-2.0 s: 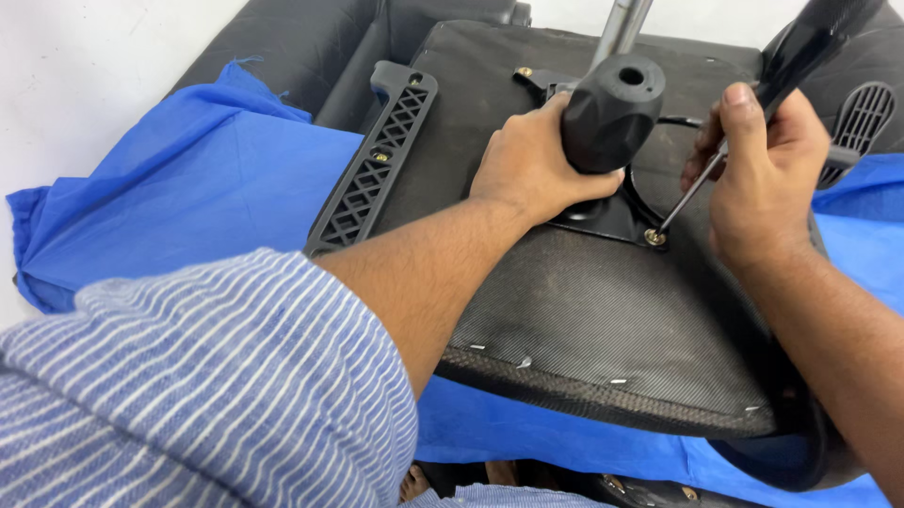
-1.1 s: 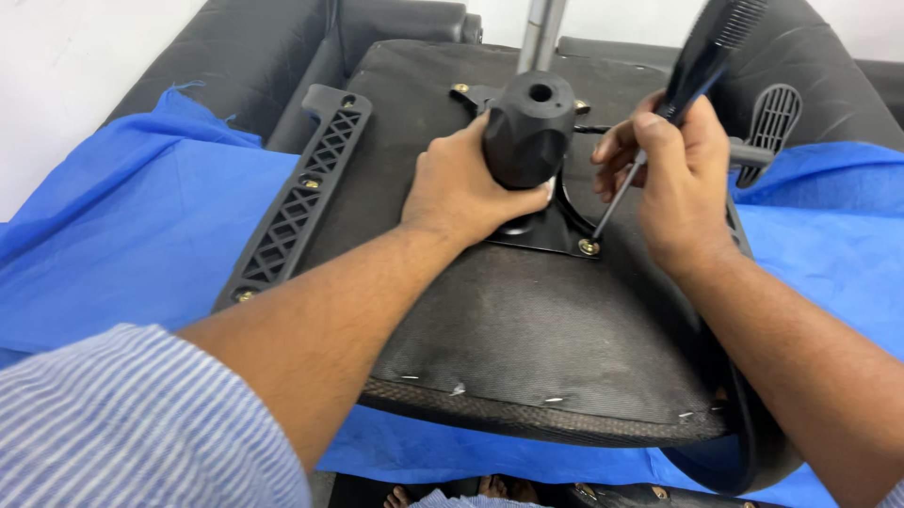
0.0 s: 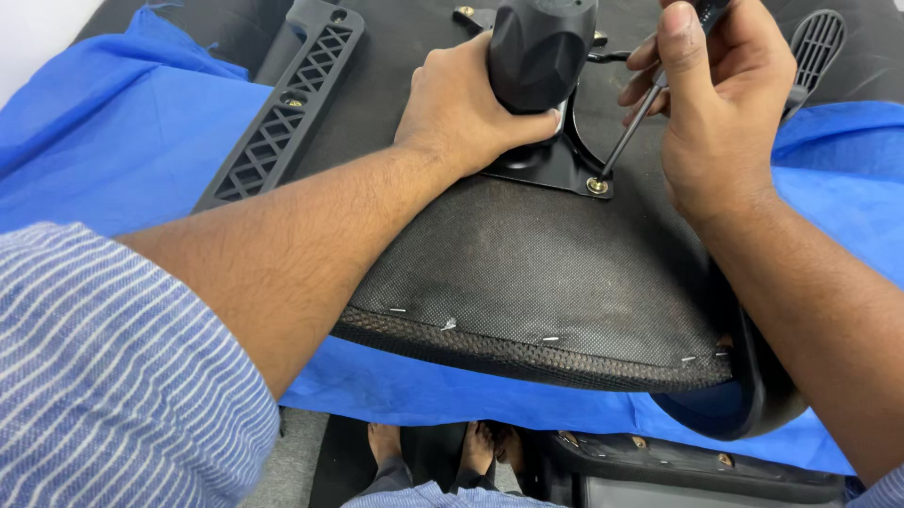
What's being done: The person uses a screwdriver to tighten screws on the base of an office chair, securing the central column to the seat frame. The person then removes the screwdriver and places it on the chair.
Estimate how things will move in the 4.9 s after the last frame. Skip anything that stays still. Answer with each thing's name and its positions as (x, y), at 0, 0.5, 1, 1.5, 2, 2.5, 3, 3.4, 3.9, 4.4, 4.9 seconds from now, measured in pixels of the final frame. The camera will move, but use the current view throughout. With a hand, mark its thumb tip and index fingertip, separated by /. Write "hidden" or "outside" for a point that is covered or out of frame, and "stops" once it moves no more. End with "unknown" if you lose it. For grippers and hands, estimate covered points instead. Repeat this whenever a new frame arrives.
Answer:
black-handled screwdriver: (709, 11) outside outside outside outside outside outside outside outside outside outside
right hand: (676, 15)/(662, 25) (652, 20)/outside outside/(668, 18) outside/(635, 61) (637, 6)/(641, 26) (639, 19)/(639, 28) outside/(643, 81) (655, 10)/(665, 19) outside/(642, 94) outside/(614, 53) (604, 4)/(625, 30)

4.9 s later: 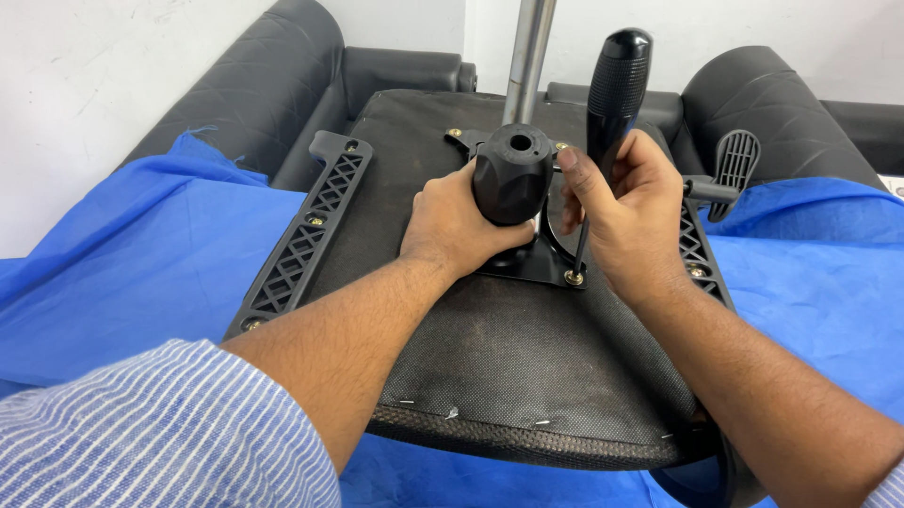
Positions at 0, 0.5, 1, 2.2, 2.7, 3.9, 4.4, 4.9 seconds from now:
black-handled screwdriver: (605, 134) (590, 137) (598, 132) (610, 128) (629, 127) (620, 129) stops
right hand: (566, 153)/(585, 168) (561, 167)/(561, 173) (574, 167)/(569, 153) (584, 163)/(583, 148) (595, 160)/(592, 153) (591, 164)/(585, 160) (591, 157)/(588, 163) (588, 163)/(597, 152)

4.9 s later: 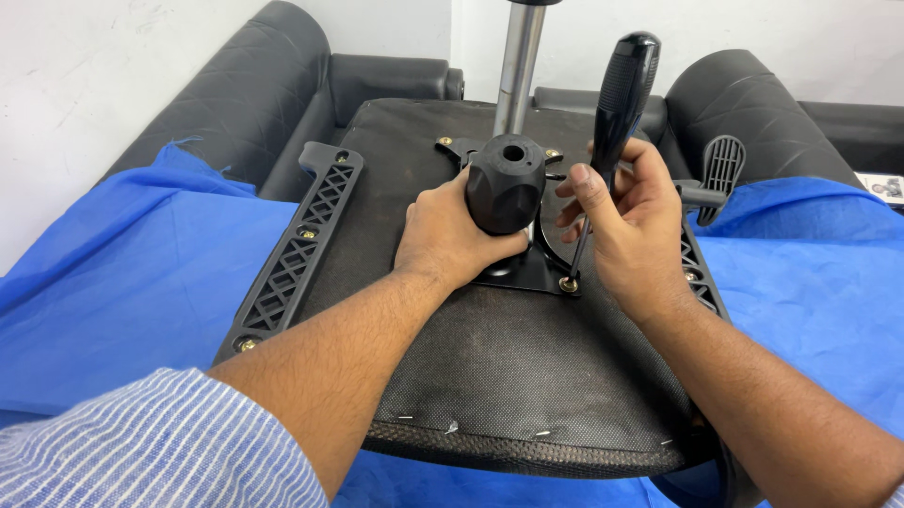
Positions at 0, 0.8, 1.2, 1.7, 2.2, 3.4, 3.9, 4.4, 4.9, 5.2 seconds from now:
black-handled screwdriver: (610, 138) (625, 140) (620, 137) (598, 137) (594, 141) (628, 140) (609, 139) (620, 140) (638, 142) (628, 139)
right hand: (580, 170)/(588, 158) (599, 168)/(594, 160) (591, 167)/(592, 169) (571, 172)/(564, 169) (575, 176)/(574, 168) (589, 176)/(591, 172) (587, 177)/(580, 156) (579, 177)/(580, 164) (604, 180)/(601, 165) (589, 177)/(588, 163)

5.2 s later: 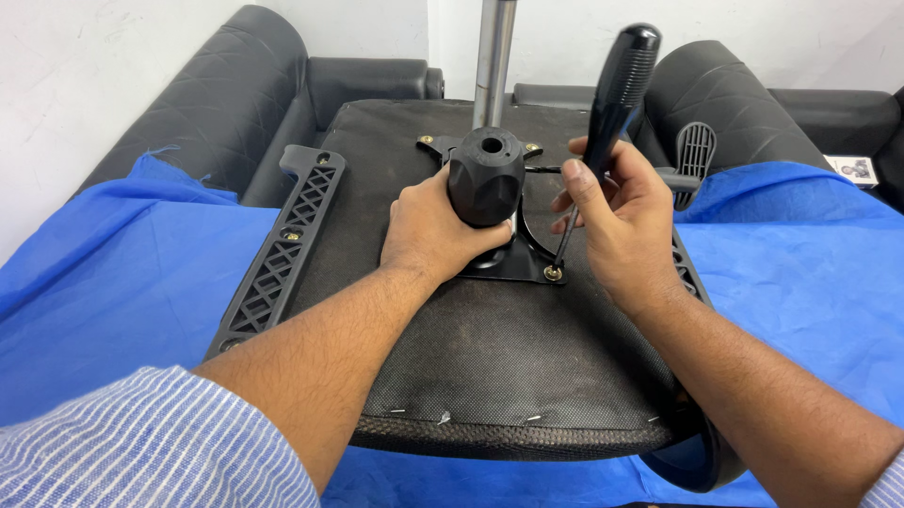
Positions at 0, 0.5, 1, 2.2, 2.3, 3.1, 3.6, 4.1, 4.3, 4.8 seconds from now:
black-handled screwdriver: (606, 127) (605, 127) (598, 127) (596, 130) (603, 129) (587, 129) (572, 132) (562, 132) stops
right hand: (570, 166)/(569, 153) (581, 168)/(573, 148) (564, 169)/(562, 148) (560, 160)/(561, 181) (564, 162)/(568, 172) (565, 163)/(558, 168) (553, 172)/(543, 170) (544, 178)/(533, 170) (541, 176)/(530, 168) (546, 174)/(543, 164)

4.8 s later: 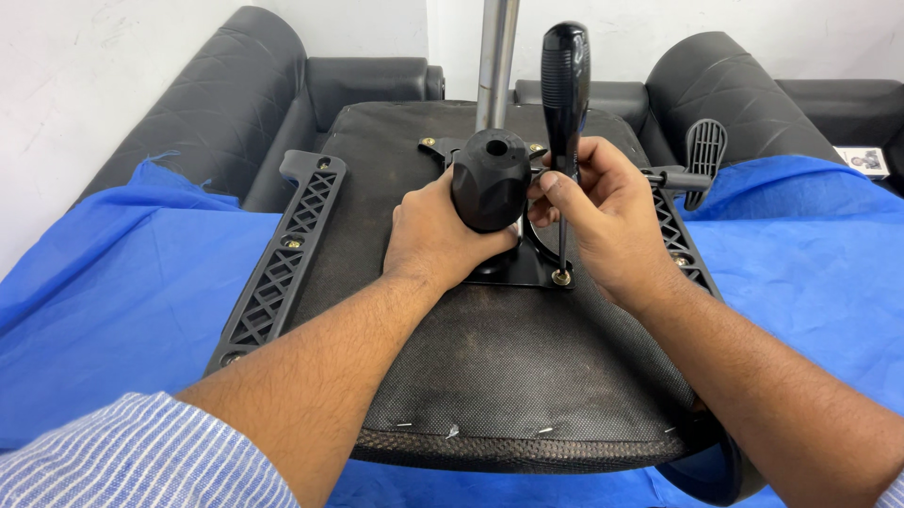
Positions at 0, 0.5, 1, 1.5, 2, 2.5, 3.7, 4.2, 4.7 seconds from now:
black-handled screwdriver: (564, 130) (602, 125) (596, 121) (591, 124) (585, 124) stops
right hand: (548, 177)/(543, 167) (577, 148)/(570, 168) (577, 150)/(576, 161) (576, 153)/(568, 169) (568, 159)/(560, 162) (570, 164)/(562, 162) (575, 161)/(563, 163) (573, 160)/(561, 161) (566, 166)/(563, 163)

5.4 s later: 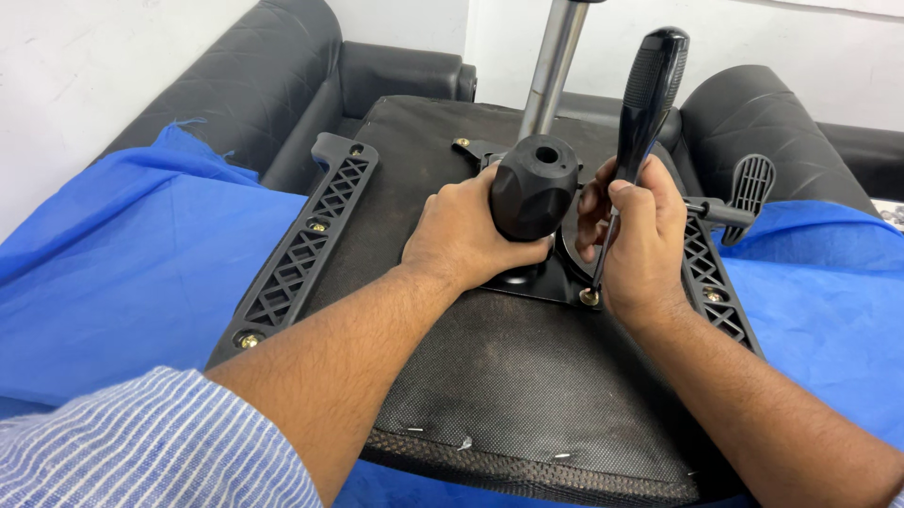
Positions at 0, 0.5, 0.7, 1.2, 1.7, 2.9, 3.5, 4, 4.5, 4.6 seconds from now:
black-handled screwdriver: (636, 140) (636, 139) (639, 139) (624, 137) (620, 138) (628, 141) (651, 146) (677, 152) (643, 144) (646, 144)
right hand: (619, 187)/(603, 180) (608, 162)/(604, 190) (612, 168)/(600, 180) (611, 168)/(593, 178) (599, 167)/(594, 175) (609, 192)/(610, 161) (640, 197)/(618, 161) (633, 159)/(633, 182) (592, 160)/(635, 202) (596, 158)/(636, 207)

